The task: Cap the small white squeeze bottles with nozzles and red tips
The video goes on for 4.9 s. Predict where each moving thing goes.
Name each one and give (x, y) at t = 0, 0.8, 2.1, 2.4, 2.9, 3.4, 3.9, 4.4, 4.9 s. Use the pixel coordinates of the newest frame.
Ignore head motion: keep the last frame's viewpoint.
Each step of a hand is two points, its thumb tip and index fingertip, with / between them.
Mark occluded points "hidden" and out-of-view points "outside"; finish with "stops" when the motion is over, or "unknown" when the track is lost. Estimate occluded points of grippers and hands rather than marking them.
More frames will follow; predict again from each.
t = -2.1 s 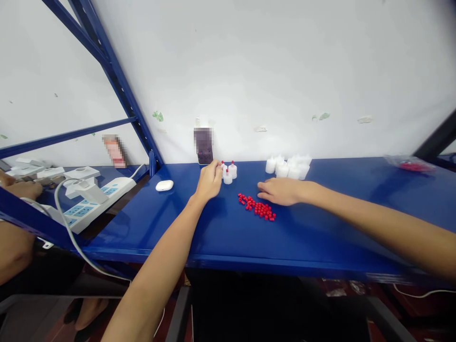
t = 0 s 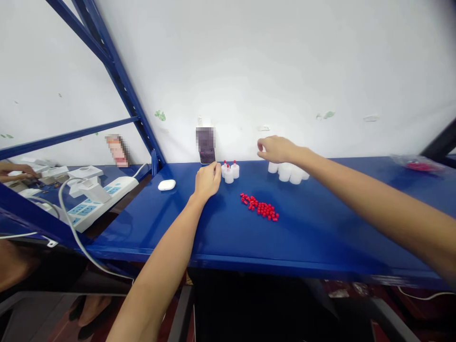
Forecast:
white squeeze bottle: hidden (249, 165) (221, 163) (225, 167) (234, 174) (233, 173) (231, 170) (239, 179) (238, 179)
white squeeze bottle: hidden hidden hidden hidden hidden hidden hidden (217, 168) (225, 175)
left hand: (220, 165)/(221, 176) (240, 179)/(239, 170) (228, 162)/(229, 163) (233, 163)/(232, 170) (242, 178)/(239, 170) (240, 177)/(235, 172) (234, 173)/(230, 166) (225, 164)/(222, 170) (233, 171)/(230, 173)
right hand: (257, 155)/(259, 152) (249, 173)/(244, 169) (244, 195)/(236, 198) (247, 180)/(242, 181) (247, 173)/(247, 172) (242, 169)/(243, 170) (237, 160)/(245, 169) (241, 181)/(244, 183) (247, 196)/(246, 200)

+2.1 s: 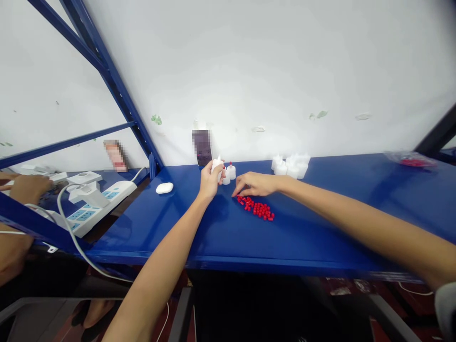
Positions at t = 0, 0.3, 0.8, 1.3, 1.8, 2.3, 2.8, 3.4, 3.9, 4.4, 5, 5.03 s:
white squeeze bottle: (217, 165) (220, 169) (230, 175) (229, 174) (227, 171) (235, 180) (234, 180) (234, 180) (234, 180) hidden hidden hidden
white squeeze bottle: hidden hidden hidden hidden hidden (213, 170) (221, 176) (227, 174) (233, 167) (233, 174) stops
left hand: (224, 164)/(225, 164) (228, 164)/(228, 171) (237, 179)/(235, 171) (235, 179)/(231, 173) (230, 174)/(226, 167) (221, 166)/(218, 171) (229, 173)/(227, 174) (235, 176)/(232, 174) (222, 169)/(219, 164) (220, 171)/(217, 174) (222, 180)/(220, 183) (222, 180)/(220, 183)
right hand: (241, 196)/(233, 199) (243, 181)/(238, 182) (242, 174)/(242, 173) (237, 171)/(238, 172) (232, 161)/(240, 170) (237, 182)/(240, 184) (243, 197)/(243, 200) (232, 169)/(235, 176) (235, 158)/(241, 166) (233, 167)/(239, 173) (230, 167)/(237, 174) (229, 167)/(237, 174)

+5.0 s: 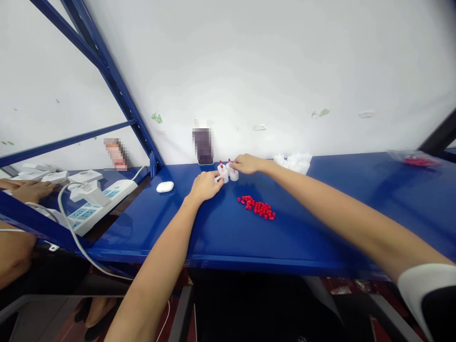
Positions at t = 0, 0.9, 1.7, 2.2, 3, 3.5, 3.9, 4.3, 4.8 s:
white squeeze bottle: (218, 178) (223, 182) (228, 179) (229, 181) (234, 173) (235, 174) hidden hidden hidden
white squeeze bottle: hidden hidden hidden hidden (209, 170) (226, 171) (231, 179) (232, 180) (235, 182)
left hand: (223, 179)/(221, 182) (228, 184)/(226, 188) (234, 182)/(233, 183) (235, 182)/(235, 179) (210, 169)/(213, 164) (230, 170)/(232, 164) (236, 181)/(233, 184) (237, 184)/(236, 186) (240, 184)/(238, 186)
right hand: (230, 166)/(238, 173) (240, 178)/(235, 177) (235, 174)/(233, 171) (234, 177)/(234, 183) (230, 163)/(238, 169) (253, 196)/(247, 197) (244, 180)/(240, 181) (242, 177)/(238, 178) (239, 176)/(239, 177)

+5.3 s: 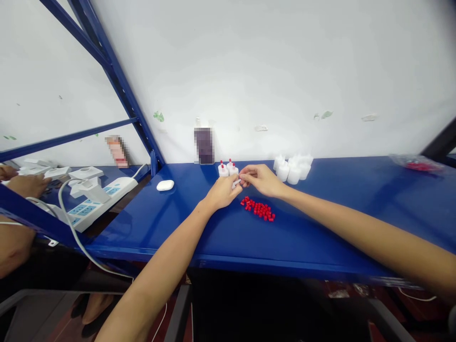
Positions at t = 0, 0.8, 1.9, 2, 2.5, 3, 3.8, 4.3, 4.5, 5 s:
white squeeze bottle: hidden hidden hidden hidden (270, 178) (239, 166) (238, 170) (226, 168) (230, 174) (233, 176)
left hand: (240, 186)/(241, 186) (241, 182)/(239, 182) (227, 171)/(228, 172) (234, 171)/(233, 170) (246, 181)/(247, 171) (244, 178)/(236, 160) (245, 181)/(238, 157) (232, 171)/(231, 166) (234, 178)/(234, 173) (237, 181)/(236, 175)
right hand: (239, 176)/(239, 178) (237, 176)/(237, 184) (285, 158)/(287, 158) (282, 159)/(285, 161) (267, 188)/(260, 173) (232, 174)/(233, 164) (233, 179)/(229, 156) (251, 194)/(245, 193) (247, 198)/(242, 198) (248, 163)/(252, 164)

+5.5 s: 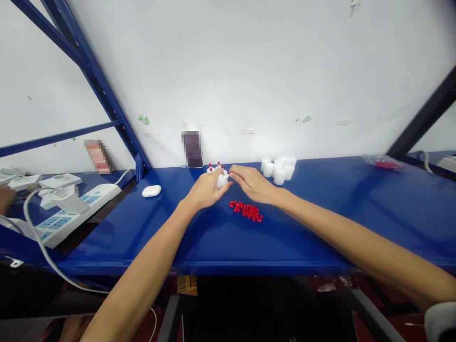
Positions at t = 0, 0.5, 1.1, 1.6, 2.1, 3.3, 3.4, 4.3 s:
white squeeze bottle: hidden (194, 169) (211, 175) (216, 177) (215, 173) (217, 174) (220, 165) hidden
white squeeze bottle: hidden hidden hidden hidden hidden hidden (208, 173) (221, 178)
left hand: (232, 184)/(227, 178) (201, 167)/(196, 169) (221, 174)/(216, 174) (226, 180)/(219, 176) (223, 175)/(218, 170) (227, 177)/(221, 171) (219, 173)/(213, 168) (232, 180)/(228, 176)
right hand: (231, 174)/(234, 183) (219, 170)/(226, 176) (229, 205)/(237, 203) (226, 165)/(227, 171) (221, 166)/(223, 170) (222, 167)/(225, 175) (226, 158)/(228, 168) (245, 199)/(251, 200)

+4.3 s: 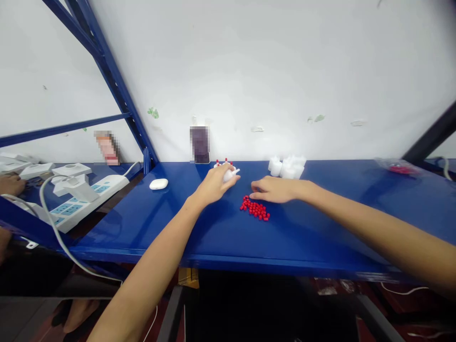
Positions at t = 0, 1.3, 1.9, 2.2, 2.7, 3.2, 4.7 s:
white squeeze bottle: (229, 175) (229, 170) (240, 180) stops
left hand: (240, 178)/(236, 173) (240, 175)/(235, 159) (230, 177)/(232, 173) (236, 184)/(237, 181) (239, 183)/(240, 168) (238, 182)/(240, 170) (226, 169)/(223, 167)
right hand: (252, 197)/(258, 198) (237, 166)/(239, 172) (247, 192)/(248, 194) (250, 194)/(248, 199) (239, 170)/(240, 170) (239, 175)/(240, 183) (288, 167)/(287, 163)

